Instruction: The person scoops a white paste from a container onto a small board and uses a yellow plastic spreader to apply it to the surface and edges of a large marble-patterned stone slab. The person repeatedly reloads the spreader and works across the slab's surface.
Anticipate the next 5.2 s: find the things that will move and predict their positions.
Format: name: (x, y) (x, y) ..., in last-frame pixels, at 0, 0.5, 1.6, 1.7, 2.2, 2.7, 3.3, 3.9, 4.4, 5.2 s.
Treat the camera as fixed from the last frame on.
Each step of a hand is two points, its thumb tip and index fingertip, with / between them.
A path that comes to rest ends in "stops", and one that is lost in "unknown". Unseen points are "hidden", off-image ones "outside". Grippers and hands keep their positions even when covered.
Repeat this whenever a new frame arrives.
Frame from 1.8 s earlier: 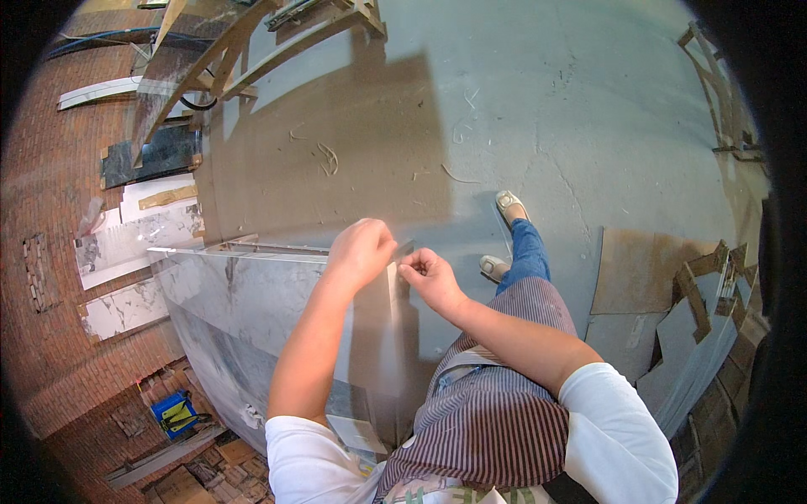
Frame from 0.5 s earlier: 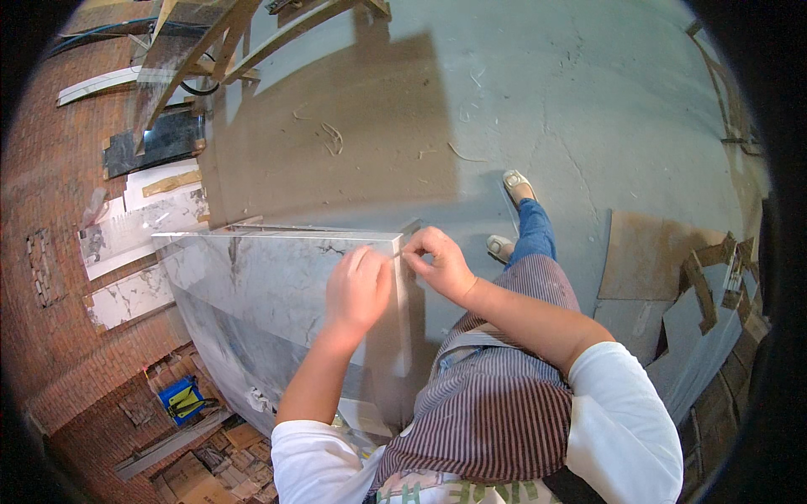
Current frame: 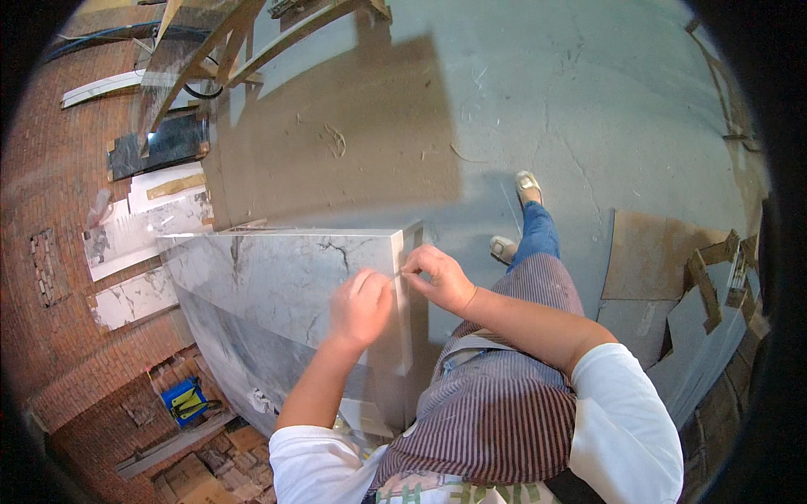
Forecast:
thin metal scraper blade: (397, 275) (399, 268) (409, 370) (408, 384) (433, 383) (493, 328) (540, 279) (555, 244) (559, 240) (531, 234)
left hand: (384, 284)/(383, 283) (389, 280)/(386, 283) (395, 384)/(393, 384) (400, 391)/(399, 390) (417, 388)/(415, 388) (410, 339)/(364, 320) (468, 267)/(472, 241) (464, 309)/(460, 287) (365, 184)/(359, 196) (287, 272)/(267, 280)
right hand: (408, 275)/(409, 269) (410, 269)/(411, 263) (418, 373)/(415, 364) (415, 388)/(408, 376) (451, 368)/(447, 360) (501, 336)/(500, 329) (550, 289)/(549, 283) (565, 256)/(564, 252) (567, 249)/(565, 247) (542, 244)/(541, 243)

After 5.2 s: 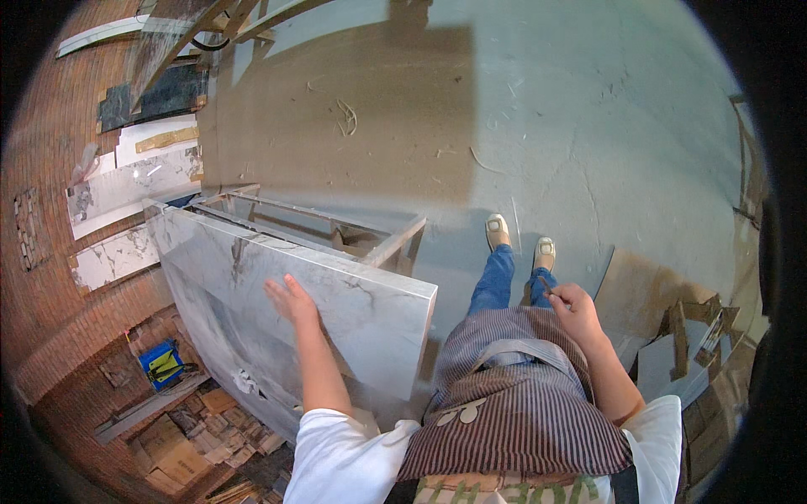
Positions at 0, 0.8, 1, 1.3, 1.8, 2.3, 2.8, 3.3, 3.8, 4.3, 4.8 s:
thin metal scraper blade: (546, 289) (540, 304) (547, 309) (544, 321) (552, 323) (497, 329) (386, 357) stops
small white jar: hidden (341, 455) (341, 455) (341, 455) (341, 455) (341, 455) (341, 455) (341, 455) (339, 455) (336, 474) (327, 477)
left hand: (290, 274)/(266, 277) (463, 321)/(421, 288) (416, 311)/(375, 292) (401, 315)/(381, 296) (403, 313)/(389, 298) (490, 392)/(496, 382) (434, 423)/(440, 421) (372, 441)/(365, 444) (357, 427)/(346, 427) (360, 442)/(341, 445) (343, 445)/(327, 445)
right hand: (553, 299)/(552, 296) (550, 309)/(549, 306) (557, 315)/(556, 312) (556, 324)/(556, 319) (564, 324)/(563, 316) (521, 318)/(519, 309) (426, 321)/(414, 309) (408, 431)/(408, 421) (388, 434)/(394, 427) (380, 440)/(372, 434) (375, 442)/(374, 433)

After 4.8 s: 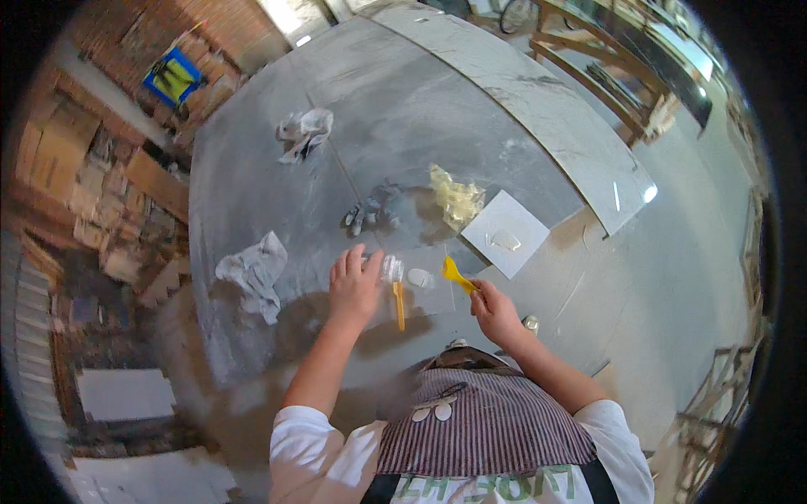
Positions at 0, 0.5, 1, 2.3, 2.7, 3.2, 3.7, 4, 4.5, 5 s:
small white jar: (386, 268) (406, 258) (410, 257) (407, 260) (404, 262) (397, 268) (344, 268) (325, 285) stops
yellow plastic spreader: (456, 275) (449, 286) (438, 280) (431, 278) (435, 276) (430, 274) (431, 276) (435, 272) (443, 274) (444, 286)
left hand: (375, 281)/(379, 252) (373, 268)/(385, 244) (367, 265)/(388, 239) (365, 268)/(387, 240) (364, 270)/(382, 243) (377, 283)/(381, 254) (355, 280)/(331, 260) (343, 292)/(318, 281) (403, 318)/(386, 307) (398, 314)/(387, 311)
right hand: (472, 295)/(470, 286) (452, 302)/(449, 296) (441, 295)/(435, 290) (435, 293)/(430, 288) (439, 293)/(433, 288) (435, 291)/(430, 287) (440, 290)/(438, 288) (451, 285)/(447, 287) (466, 283)/(463, 289) (467, 298)/(462, 301)

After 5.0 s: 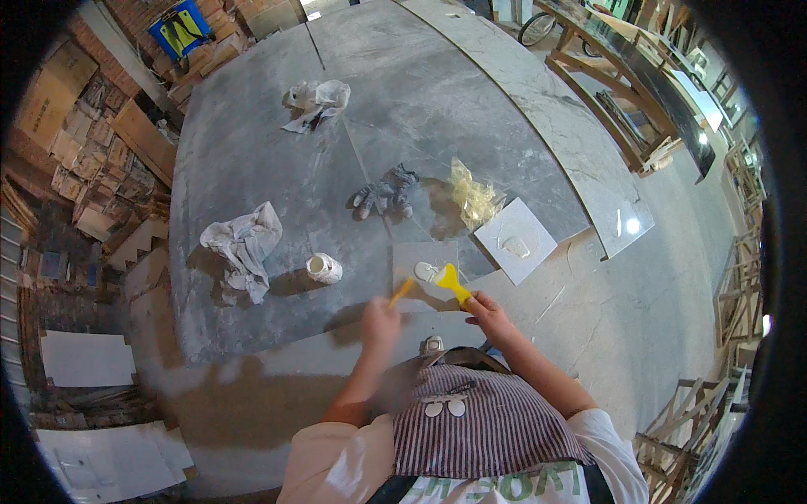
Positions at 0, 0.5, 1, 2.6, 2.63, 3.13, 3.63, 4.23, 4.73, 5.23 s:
yellow plastic spreader: (453, 283) (444, 281) (459, 297) (687, 293) (689, 293) (705, 244) (698, 205) (690, 169) (694, 157) (680, 144)
orange plastic spatula: (401, 291) (372, 298) (370, 312) (653, 254) (654, 254) (676, 227) (677, 200) (679, 172) (694, 165) (681, 133)
gray square mixing tile with paste: (426, 273) (418, 280) (425, 260) (666, 276) (667, 276) (689, 237) (687, 200) (677, 160) (686, 150) (678, 140)
left hand: (393, 306)/(382, 302) (397, 302)/(402, 306) (391, 282)/(399, 287) (646, 266)/(639, 263) (647, 266)/(640, 263) (669, 240)/(665, 239) (671, 207)/(664, 206) (669, 173)/(660, 173) (678, 160)/(671, 158) (665, 134)/(659, 139)
right hand: (469, 298)/(462, 301) (460, 301)/(450, 306) (478, 311)/(471, 318) (684, 319)/(685, 308) (689, 314)/(690, 303) (709, 259)/(706, 252) (706, 219)/(702, 212) (699, 184)/(694, 175) (702, 164)/(694, 162) (688, 144)/(681, 146)

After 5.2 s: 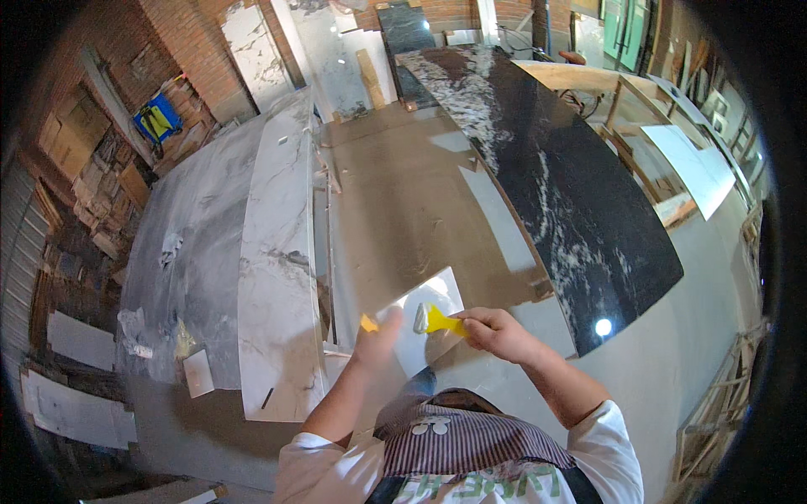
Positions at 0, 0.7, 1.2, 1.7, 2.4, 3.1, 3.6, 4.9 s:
yellow plastic spreader: (441, 323) (383, 207) (387, 163) (389, 152) (343, 100) (321, 94) stops
orange plastic spatula: (368, 324) (326, 238) (330, 188) (331, 162) (310, 134) stops
gray square mixing tile with paste: (421, 320) (375, 215) (367, 163) (355, 132) (334, 114) (318, 108) stops
left hand: (393, 308)/(394, 311) (341, 213)/(355, 215) (339, 166)/(350, 170) (333, 139)/(344, 141) (317, 117)/(325, 122) (304, 117)/(308, 120) (309, 120)/(312, 125) (304, 117)/(303, 124)
right hand: (470, 322)/(455, 322) (406, 231)/(394, 208) (407, 172)/(403, 171) (402, 150)/(402, 161) (356, 101)/(350, 99) (333, 93)/(330, 94) (333, 90)/(328, 92) (327, 91)/(322, 91)

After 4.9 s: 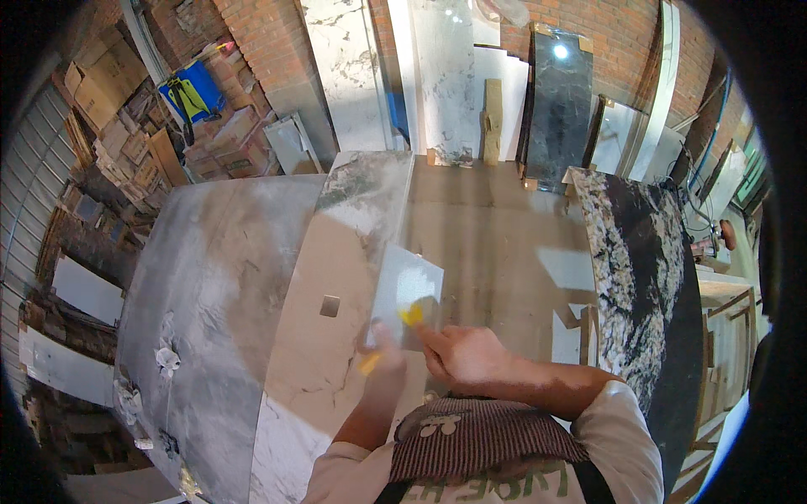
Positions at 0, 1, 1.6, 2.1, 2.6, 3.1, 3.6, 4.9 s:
yellow plastic spreader: (412, 318) (453, 311) (455, 309) (457, 319) (450, 294) (450, 319) (466, 305) (446, 296)
orange plastic spatula: (368, 363) (347, 364) (345, 333) (356, 328) (360, 330) (351, 339) (372, 359) (353, 315)
gray square mixing tile with paste: (406, 297) (407, 295) (419, 305) (431, 301) (429, 302) (411, 294) (425, 300) (425, 292)
left hand: (369, 321)/(367, 311) (363, 324)/(371, 303) (372, 305)/(380, 303) (386, 298)/(399, 297) (378, 306)/(391, 300) (363, 308)/(380, 291) (378, 322)/(385, 310) (372, 294)/(393, 279)
right hand: (435, 340)/(425, 318) (473, 318)/(462, 314) (476, 317)/(464, 311) (478, 326)/(464, 320) (474, 321)/(463, 298) (476, 344)/(464, 324) (489, 308)/(474, 309) (488, 300)/(463, 284)

